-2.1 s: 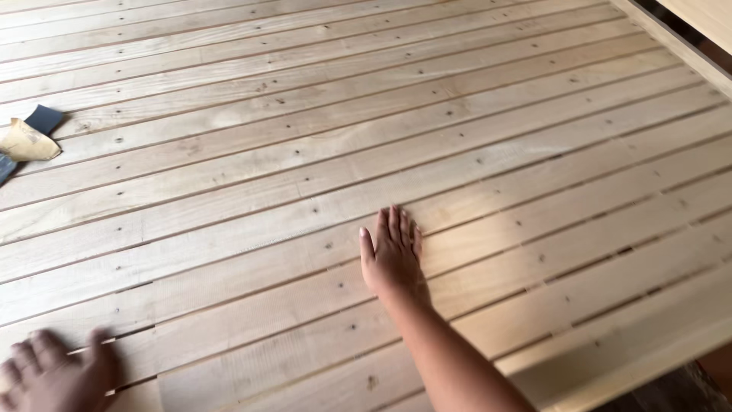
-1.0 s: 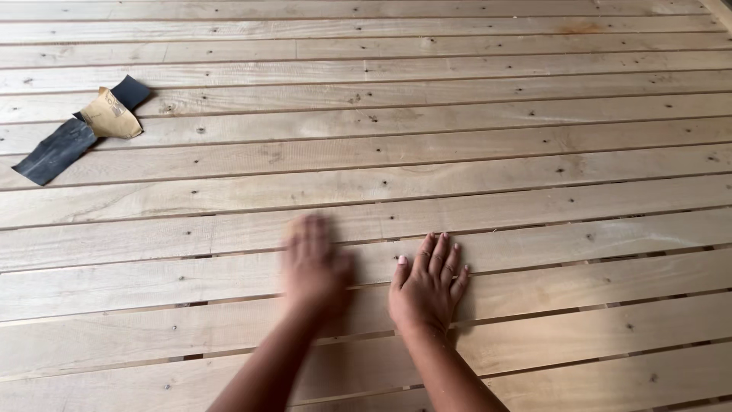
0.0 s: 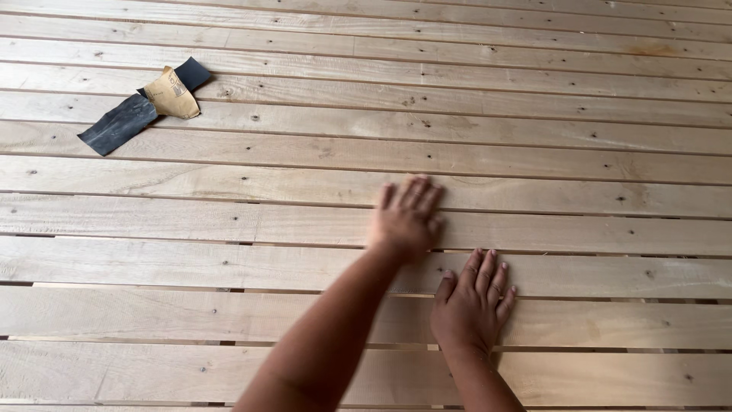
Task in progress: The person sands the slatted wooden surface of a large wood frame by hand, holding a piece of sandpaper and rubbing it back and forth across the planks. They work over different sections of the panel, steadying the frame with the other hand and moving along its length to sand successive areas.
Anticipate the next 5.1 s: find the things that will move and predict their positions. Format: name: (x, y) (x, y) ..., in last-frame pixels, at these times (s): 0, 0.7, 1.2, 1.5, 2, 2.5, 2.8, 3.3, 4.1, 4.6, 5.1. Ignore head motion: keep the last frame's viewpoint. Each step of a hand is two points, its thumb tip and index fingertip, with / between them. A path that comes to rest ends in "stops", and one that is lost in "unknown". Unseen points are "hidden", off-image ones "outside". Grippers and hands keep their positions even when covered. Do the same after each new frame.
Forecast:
small folded yellow sandpaper piece: (416, 190) (441, 182) (442, 184) (442, 186) (422, 214) (400, 244) (75, 254) (442, 299) (363, 272) (356, 271) (375, 245)
left hand: (431, 218)/(426, 184) (463, 208)/(454, 174) (223, 181)/(199, 159) (457, 212)/(455, 177) (166, 230)/(145, 203) (404, 281)/(411, 244) (136, 256)/(112, 228) (453, 339)/(459, 297) (379, 301)/(382, 267) (375, 294)/(373, 261) (389, 275)/(387, 246)
right hand: (450, 274)/(483, 249) (451, 276)/(483, 251) (444, 275)/(478, 250) (450, 275)/(482, 251) (449, 270)/(481, 245) (470, 269)/(485, 247) (470, 266)/(483, 243) (505, 309)/(511, 279) (475, 321)/(500, 293) stops

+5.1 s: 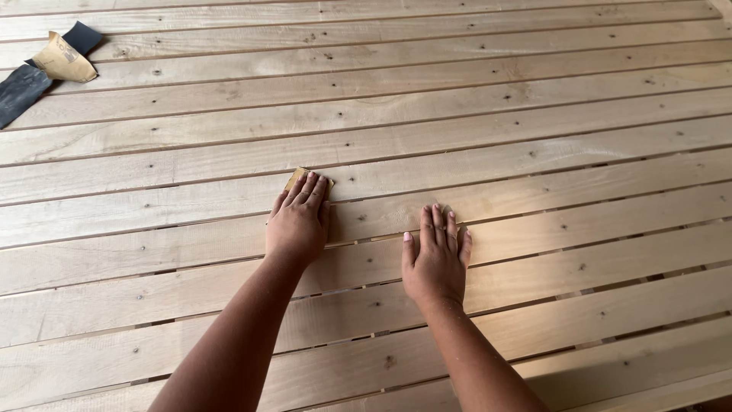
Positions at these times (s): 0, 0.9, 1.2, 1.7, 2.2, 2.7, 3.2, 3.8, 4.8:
small folded yellow sandpaper piece: (308, 184) (79, 233) (339, 188) (30, 293) (419, 260) outside (187, 309) outside (196, 311)
left hand: (325, 209)/(321, 185) (135, 231)/(107, 211) (359, 210)/(353, 182) (113, 279)/(61, 255) (451, 301)/(446, 251) (18, 306)/outside (236, 344)/(226, 288) (57, 293)/(18, 259) (205, 356)/(229, 319)
right hand: (409, 236)/(429, 207) (409, 235)/(430, 205) (414, 236)/(431, 206) (423, 228)/(434, 203) (472, 252)/(470, 232) (306, 277)/(321, 248) (294, 286)/(309, 260) (319, 315)/(339, 283) (388, 331)/(412, 302)

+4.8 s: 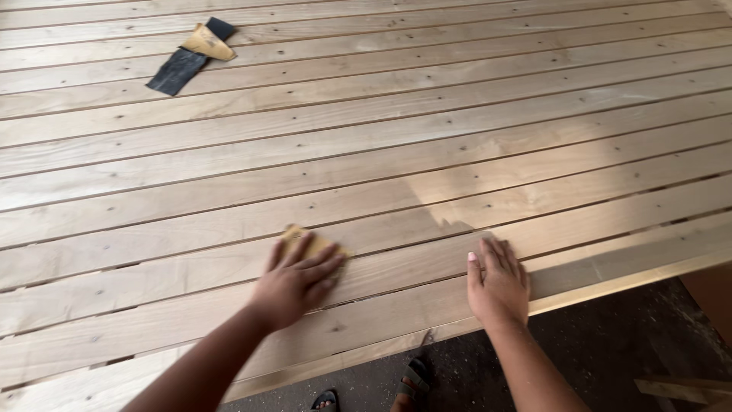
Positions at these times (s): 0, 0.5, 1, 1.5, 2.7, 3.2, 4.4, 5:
small folded yellow sandpaper piece: (313, 247) (387, 285) (316, 310) (570, 242) outside (636, 198) (459, 202) (661, 152)
left hand: (327, 282)/(337, 255) (384, 320)/(405, 306) (311, 353)/(335, 334) (579, 281)/(584, 280) outside (643, 225)/(654, 210) (494, 195)/(457, 183) (687, 172)/(693, 158)
right hand: (474, 255)/(488, 234) (484, 253)/(488, 234) (489, 251)/(486, 233) (647, 220)/(622, 205) outside outside (662, 149)/(663, 128) (704, 132)/(674, 127)

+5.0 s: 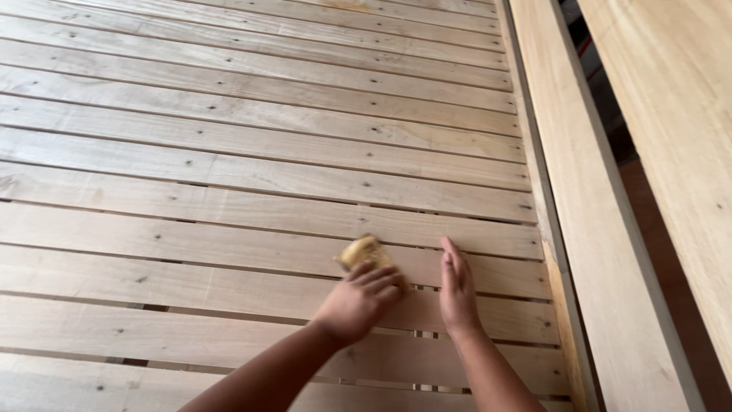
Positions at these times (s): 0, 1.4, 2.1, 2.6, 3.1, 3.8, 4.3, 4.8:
small folded yellow sandpaper piece: (368, 261) (328, 176) (260, 166) (402, 152) (317, 135) (270, 160) (494, 182) (516, 184)
left hand: (390, 298)/(400, 283) (208, 223)/(178, 199) (207, 226)/(181, 201) (214, 199)/(190, 173) (207, 202)/(186, 172) (190, 194)/(168, 167) (179, 190)/(161, 173) (184, 190)/(163, 165)
right hand: (449, 255)/(446, 236) (323, 201)/(320, 171) (261, 188)/(253, 166) (380, 168)/(389, 143) (304, 156)/(305, 135) (264, 188)/(270, 161) (468, 180)/(494, 165) (483, 180)/(513, 165)

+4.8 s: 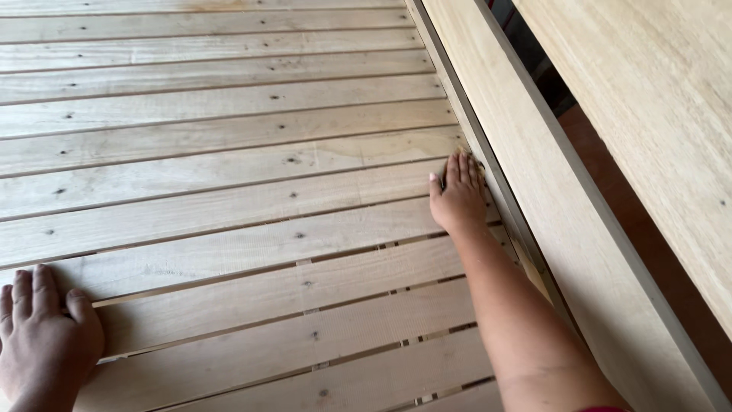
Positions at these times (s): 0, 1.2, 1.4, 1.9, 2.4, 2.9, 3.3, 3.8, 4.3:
small folded yellow sandpaper piece: (463, 166) (326, 185) (464, 168) (437, 193) (424, 220) (275, 208) (446, 167) (316, 273) (302, 209)
left hand: (73, 290)/(33, 266) (259, 258)/(253, 224) (257, 260)/(249, 224) (250, 259)/(244, 224) (248, 261)/(242, 226) (250, 257)/(243, 223) (250, 256)/(240, 224) (244, 253)/(235, 232) (247, 252)/(238, 230)
right hand: (429, 170)/(454, 145) (310, 212)/(308, 180) (437, 170)/(453, 147) (402, 206)/(430, 176) (394, 243)/(414, 208) (267, 244)/(267, 210) (416, 175)/(431, 146) (294, 321)/(300, 272) (289, 247)/(288, 208)

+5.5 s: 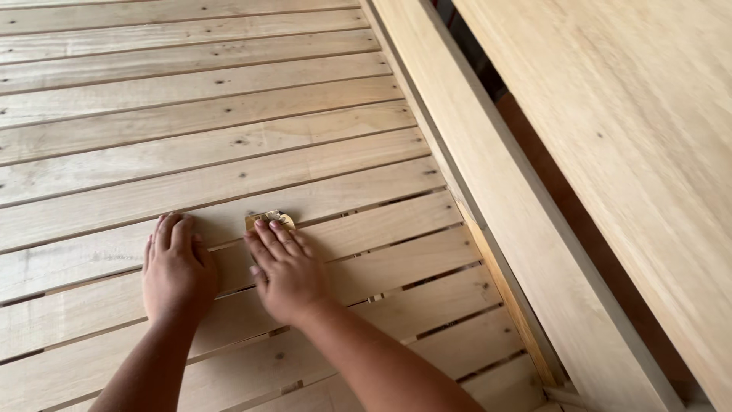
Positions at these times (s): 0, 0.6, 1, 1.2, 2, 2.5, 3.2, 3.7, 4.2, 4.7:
small folded yellow sandpaper piece: (269, 223) (274, 235) (444, 221) (336, 232) (441, 206) (333, 253) (408, 255) (294, 310) (331, 293) (453, 248)
left hand: (194, 235)/(190, 217) (212, 272)/(200, 238) (207, 303)/(184, 272) (205, 298)/(184, 269) (204, 299)/(182, 269) (207, 303)/(188, 271) (203, 300)/(183, 267) (201, 298)/(181, 266) (219, 298)/(195, 265) (220, 324)/(209, 287)
right hand: (263, 262)/(257, 227) (261, 271)/(254, 237) (412, 232)/(428, 202) (328, 262)/(327, 228) (419, 221)/(440, 194) (318, 289)/(312, 252) (391, 278)/(401, 243) (281, 357)/(273, 317) (318, 333)/(311, 296) (421, 272)/(432, 234)

